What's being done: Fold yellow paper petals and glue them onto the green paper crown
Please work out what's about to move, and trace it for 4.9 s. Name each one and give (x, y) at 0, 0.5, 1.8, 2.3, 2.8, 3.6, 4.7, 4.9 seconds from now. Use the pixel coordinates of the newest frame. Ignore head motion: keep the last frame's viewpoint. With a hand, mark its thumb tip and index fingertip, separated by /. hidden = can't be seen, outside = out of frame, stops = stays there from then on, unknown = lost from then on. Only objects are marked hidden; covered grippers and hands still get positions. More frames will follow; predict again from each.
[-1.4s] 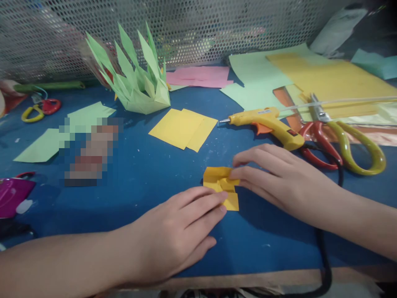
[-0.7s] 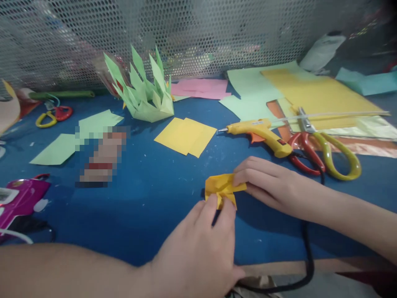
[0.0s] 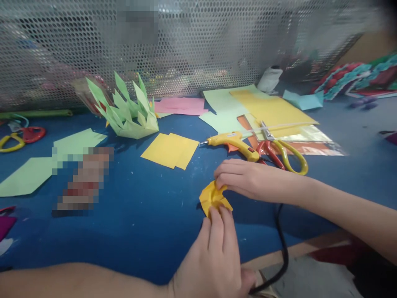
left hand: (253, 261)/(231, 216) (250, 277)/(230, 217) (247, 278)/(229, 218) (247, 277)/(230, 216) (246, 277)/(230, 218) (246, 276)/(228, 219) (245, 282)/(245, 246) (240, 254)/(229, 226)
right hand: (223, 184)/(221, 192) (217, 187)/(222, 192) (228, 198)/(224, 195) (230, 194)/(218, 197) (231, 197)/(218, 196) (240, 210)/(221, 198) (223, 209)/(211, 204) (226, 213)/(217, 208)

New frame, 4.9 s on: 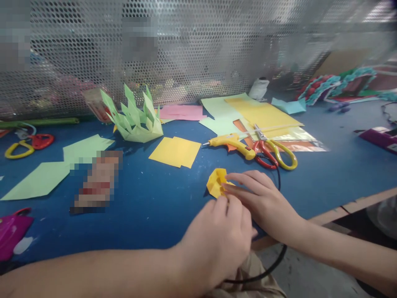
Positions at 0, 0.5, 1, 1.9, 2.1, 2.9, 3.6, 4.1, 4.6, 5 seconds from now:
folded yellow paper petal: (219, 184) (227, 187) (228, 186) (225, 187) (226, 187) (226, 189) (229, 186) (230, 185) (230, 187) (227, 187)
left hand: (248, 225)/(237, 206) (211, 185)/(218, 180) (210, 182)/(215, 187) (210, 179)/(213, 185) (212, 177)/(213, 185) (211, 182)/(213, 188) (220, 183)/(222, 191) (218, 189)/(223, 195) (212, 192)/(221, 192) (211, 182)/(226, 178)

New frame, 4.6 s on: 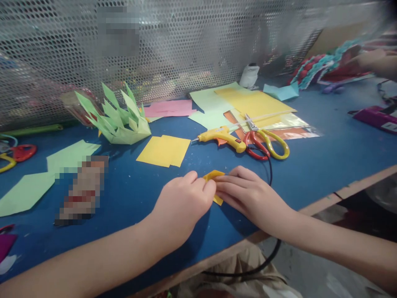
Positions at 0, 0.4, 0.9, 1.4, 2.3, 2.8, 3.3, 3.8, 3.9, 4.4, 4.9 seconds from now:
left hand: (196, 194)/(206, 193) (196, 183)/(212, 177) (190, 189)/(210, 188) (206, 197)/(205, 204) (206, 200)/(211, 194) (209, 216)/(212, 196) (207, 221)/(203, 202) (199, 219)/(207, 197) (198, 217)/(206, 196) (197, 212)/(201, 191) (203, 218)/(204, 200)

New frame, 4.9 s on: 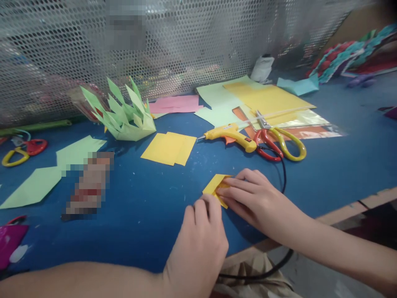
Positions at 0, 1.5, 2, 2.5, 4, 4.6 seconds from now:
folded yellow paper petal: (216, 190) (219, 191) (211, 182) (211, 181) (212, 177) (212, 177)
left hand: (207, 222)/(209, 203) (208, 200)/(206, 198) (193, 174)/(195, 178) (199, 180)/(197, 178) (195, 181)/(203, 173) (199, 190)/(207, 179)
right hand: (223, 198)/(221, 199) (227, 196)/(215, 187) (223, 179)/(216, 174) (221, 176)/(216, 181) (224, 169)/(213, 170) (230, 178)/(217, 177)

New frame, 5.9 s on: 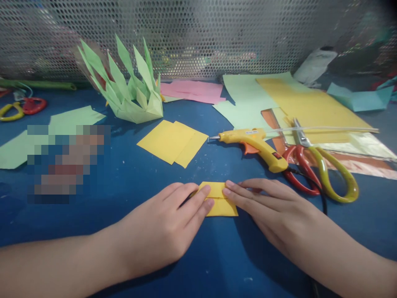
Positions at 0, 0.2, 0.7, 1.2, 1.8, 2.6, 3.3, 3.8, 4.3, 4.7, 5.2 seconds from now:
folded yellow paper petal: (218, 199) (218, 198) (220, 198) (220, 199) (219, 198) (219, 193) (220, 187) (218, 193) (219, 195) stops
left hand: (197, 217)/(210, 204) (197, 218)/(209, 204) (193, 202)/(208, 198) (185, 208)/(213, 193) (189, 207)/(219, 195) (201, 224)/(208, 207) (202, 226)/(218, 201) (202, 229)/(218, 209) (206, 231)/(220, 214) (204, 235)/(220, 211) (207, 234)/(219, 212)
right hand: (249, 204)/(223, 193) (249, 198)/(222, 193) (257, 209)/(230, 194) (248, 211)/(238, 200) (229, 223)/(224, 203) (242, 198)/(238, 199) (247, 203)/(239, 205) (238, 201)/(226, 190) (239, 199)/(233, 206) (249, 214)/(231, 212) (251, 226)/(226, 213)

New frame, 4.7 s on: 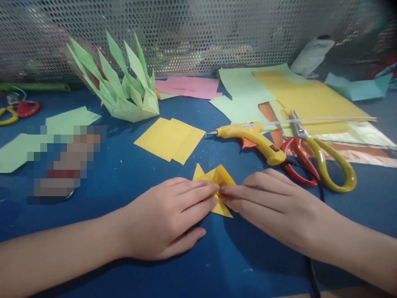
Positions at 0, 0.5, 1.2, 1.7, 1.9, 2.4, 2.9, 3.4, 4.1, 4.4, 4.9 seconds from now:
folded yellow paper petal: (215, 189) (216, 191) (218, 187) (222, 206) (225, 206) (224, 205) (225, 209) (227, 207) (222, 208) (218, 209) (216, 213)
left hand: (202, 229)/(218, 205) (204, 228)/(216, 206) (204, 230)/(217, 210) (206, 237)/(225, 223) (214, 257)/(228, 234) (219, 259)/(229, 230) (218, 261)/(229, 231) (217, 260)/(228, 227) (207, 242)/(227, 223) (201, 209)/(215, 193) (205, 197)/(206, 202)
right hand: (245, 207)/(228, 205) (247, 218)/(223, 207) (245, 215)/(218, 201) (256, 194)/(241, 201) (254, 188)/(237, 191) (250, 198)/(238, 202) (257, 201)/(236, 200) (253, 193)/(237, 198) (248, 221)/(226, 211) (247, 218)/(230, 220) (252, 221)/(230, 226)

